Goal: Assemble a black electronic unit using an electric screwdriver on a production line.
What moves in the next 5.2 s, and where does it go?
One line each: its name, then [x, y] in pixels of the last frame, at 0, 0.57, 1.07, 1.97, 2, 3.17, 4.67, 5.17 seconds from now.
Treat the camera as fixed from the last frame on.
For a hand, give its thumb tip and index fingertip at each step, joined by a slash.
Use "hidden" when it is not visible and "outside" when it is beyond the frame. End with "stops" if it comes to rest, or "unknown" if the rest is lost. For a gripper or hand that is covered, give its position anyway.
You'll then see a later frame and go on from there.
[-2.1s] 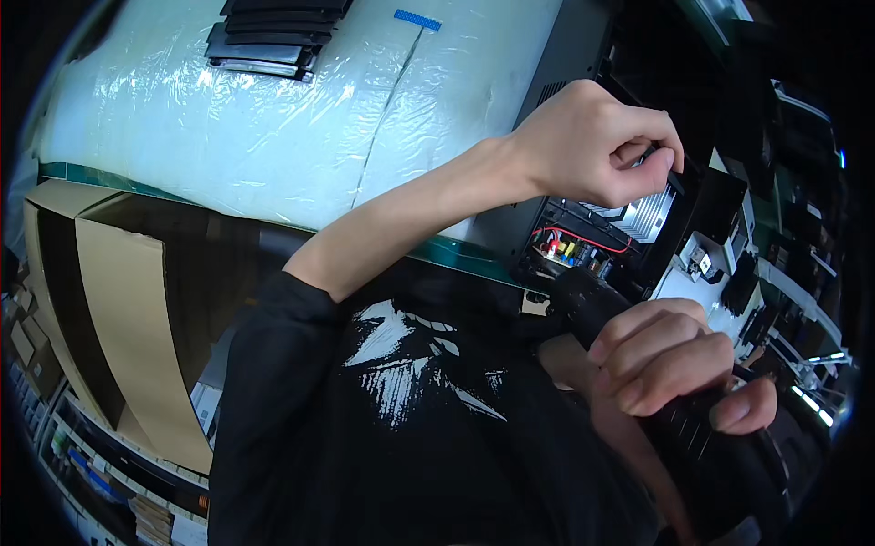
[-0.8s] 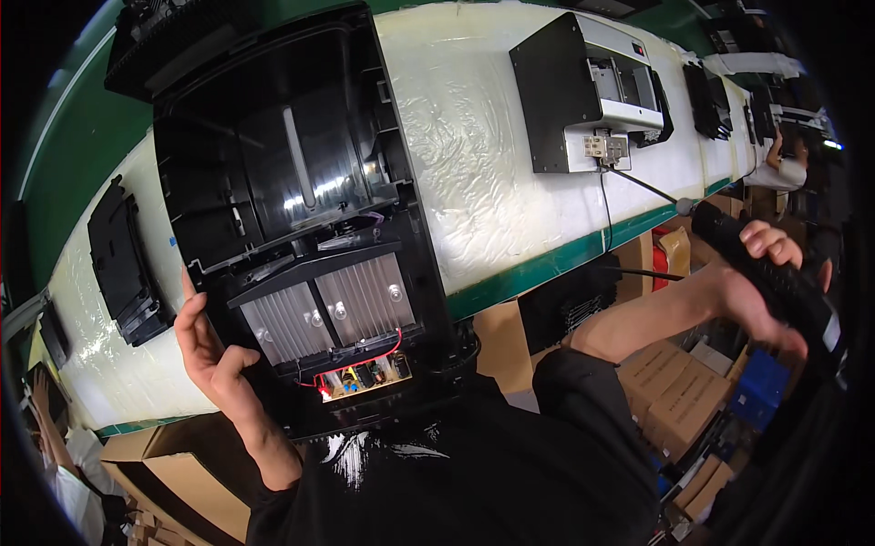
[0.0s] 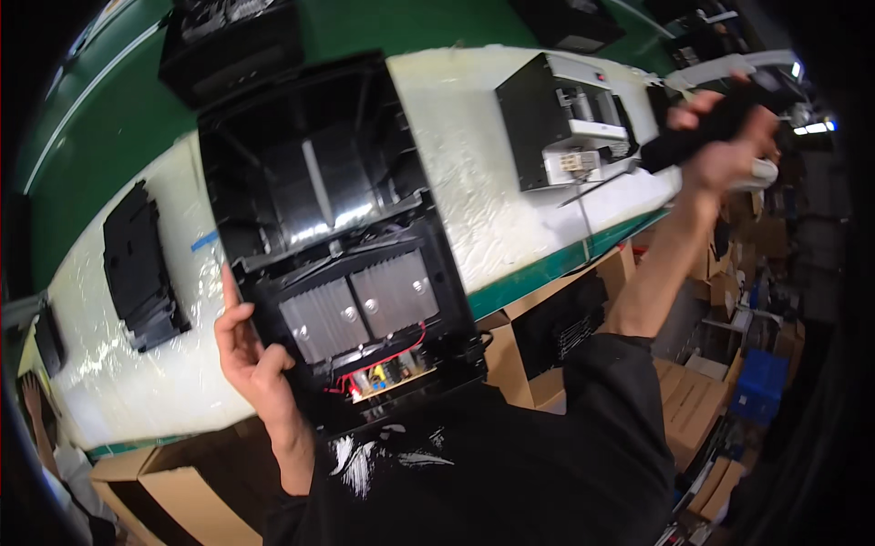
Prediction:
black electric screwdriver: [704, 127] hidden hidden [479, 160] [482, 159] hidden [715, 135] [685, 124]
black electronic unit with heat sinks: [342, 246] [333, 253] [332, 249] [336, 255] [337, 255] [332, 255] [362, 247] [426, 281]
left hand: [278, 355]/[250, 309] [281, 353]/[254, 309] [284, 356]/[256, 310] [283, 360]/[255, 317] [283, 360]/[255, 318] [279, 355]/[227, 283] [239, 248]/[293, 152] [343, 211]/[410, 171]

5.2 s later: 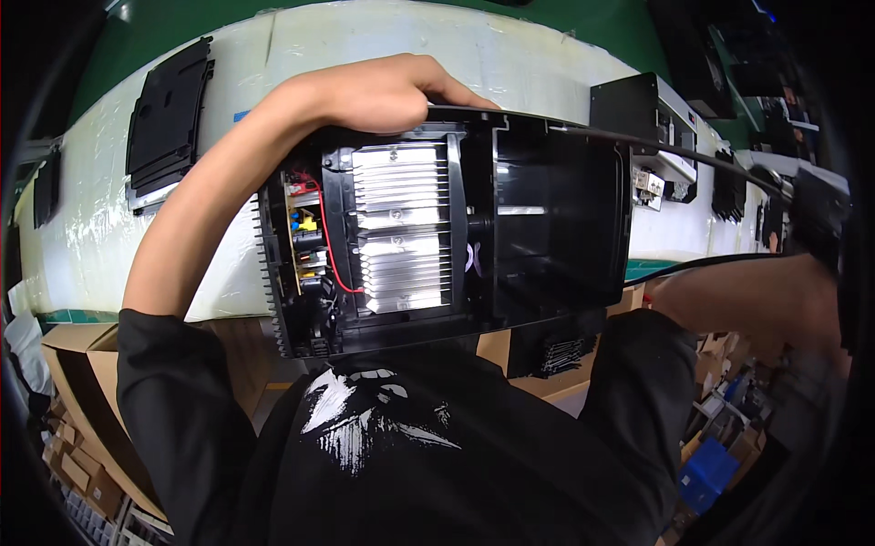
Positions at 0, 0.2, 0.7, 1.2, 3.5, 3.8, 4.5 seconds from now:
black electric screwdriver: [769, 189] [756, 166] [683, 75] [630, 62] hidden [726, 126] [640, 77]
black electronic unit with heat sinks: [458, 232] [442, 223] [438, 226] [434, 228] [422, 227] [425, 230] hidden
left hand: [400, 121]/[485, 114] [390, 122]/[477, 106] [393, 122]/[474, 107] [391, 121]/[478, 106] [477, 72]/[434, 82] [460, 86]/[420, 94] unknown

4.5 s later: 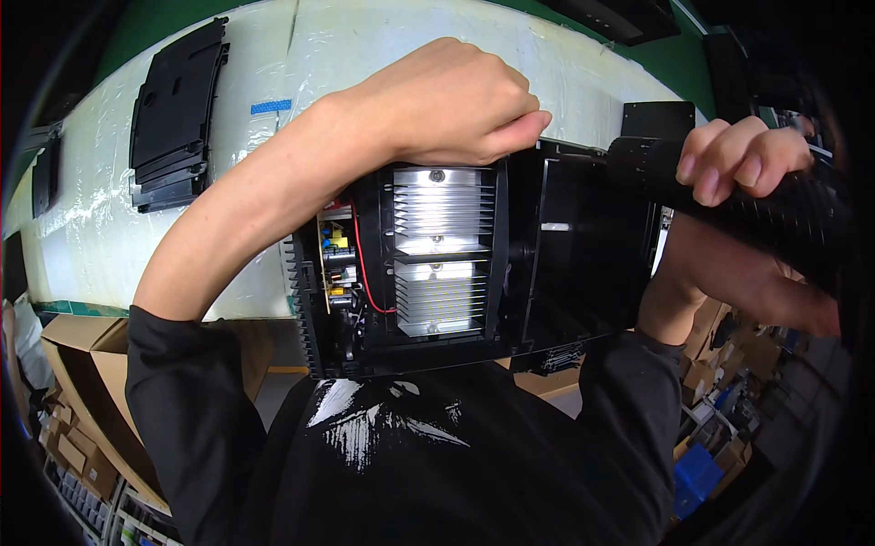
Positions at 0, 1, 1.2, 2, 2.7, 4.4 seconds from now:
black electric screwdriver: [725, 188] [707, 158] [743, 159] [785, 346] [763, 328] [741, 370]
black electronic unit with heat sinks: hidden [479, 258] [475, 254] [489, 245] [499, 123] [522, 130]
right hand: [805, 410]/[754, 195] [812, 363]/[770, 125] [821, 312]/[765, 71] unknown

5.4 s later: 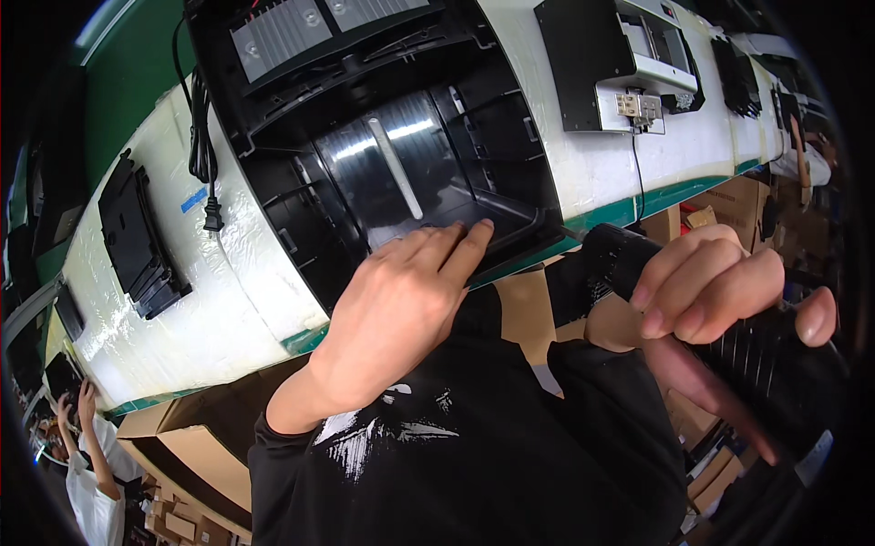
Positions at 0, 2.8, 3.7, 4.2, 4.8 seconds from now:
black electric screwdriver: [711, 334] [776, 415] [794, 404] [781, 409] [761, 415]
black electronic unit with heat sinks: [376, 116] [392, 140] [369, 152] [369, 152] [393, 139]
left hand: [455, 283]/[482, 224] [443, 279]/[400, 265] [406, 337]/[385, 300] [386, 391]/[379, 351] [425, 295]/[398, 260]

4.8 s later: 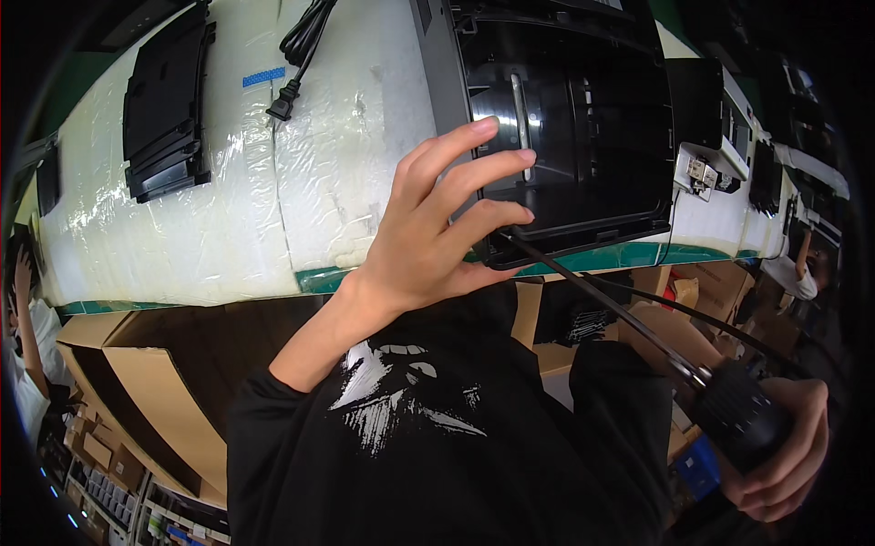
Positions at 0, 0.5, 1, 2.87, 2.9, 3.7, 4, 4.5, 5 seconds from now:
black electric screwdriver: [745, 420] [684, 383] [682, 371] [672, 193] [673, 192] [690, 196] stops
black electronic unit with heat sinks: [554, 102] [542, 104] [541, 99] [493, 66] [497, 64] hidden hidden hidden hidden
black electronic unit with heat sinks: hidden hidden hidden [727, 19] [727, 19] [727, 19] [715, 6] [715, 5] hidden
left hand: [504, 256]/[509, 211] [496, 256]/[505, 221] [501, 262]/[506, 222] [375, 52]/[335, 26] [389, 57]/[345, 26] unknown
right hand: [764, 490]/[769, 477] [685, 511]/[731, 446] [682, 490]/[741, 433] [698, 194]/[698, 202] [691, 193]/[696, 204] unknown

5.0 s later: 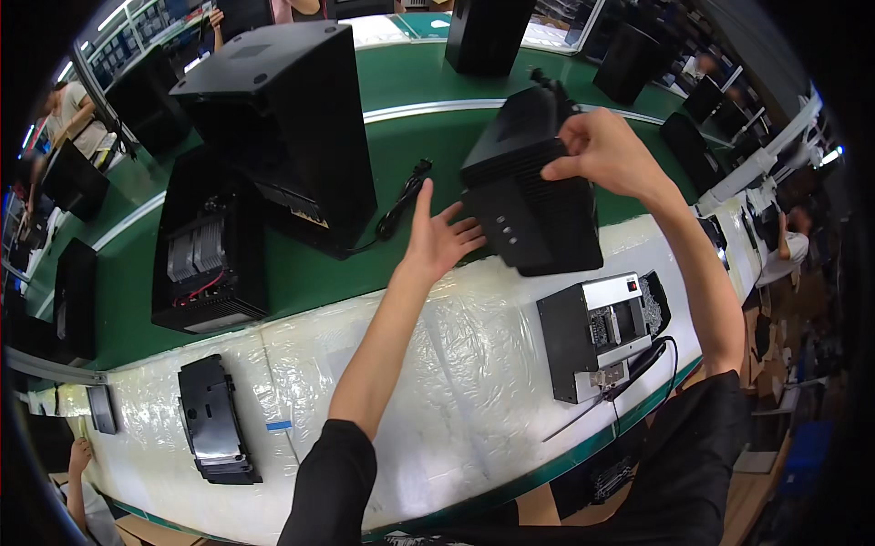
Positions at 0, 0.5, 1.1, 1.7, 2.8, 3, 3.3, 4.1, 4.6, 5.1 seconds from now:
black electronic unit with heat sinks: [533, 184] [507, 246] [426, 418] [399, 424] [389, 477] stops
bundled black power cord: hidden [366, 467] [366, 467] [366, 467] [366, 467] [366, 467] [388, 476] [510, 509] outside outside
left hand: [428, 183]/[458, 204] [386, 280]/[450, 249] [338, 444]/[371, 429] [329, 466]/[347, 454] [344, 462]/[322, 423] [362, 499]/[350, 474] [427, 522]/[399, 481] [467, 543]/[476, 511] [464, 537]/[455, 495] [492, 542]/[478, 505]
right hand: [559, 175]/[581, 154] [490, 377]/[494, 348] [469, 530]/[487, 512] [451, 525]/[480, 486] [406, 444]/[421, 400] [384, 448]/[410, 406] [410, 452]/[414, 421] [561, 519]/[560, 427] outside/[553, 496] outside

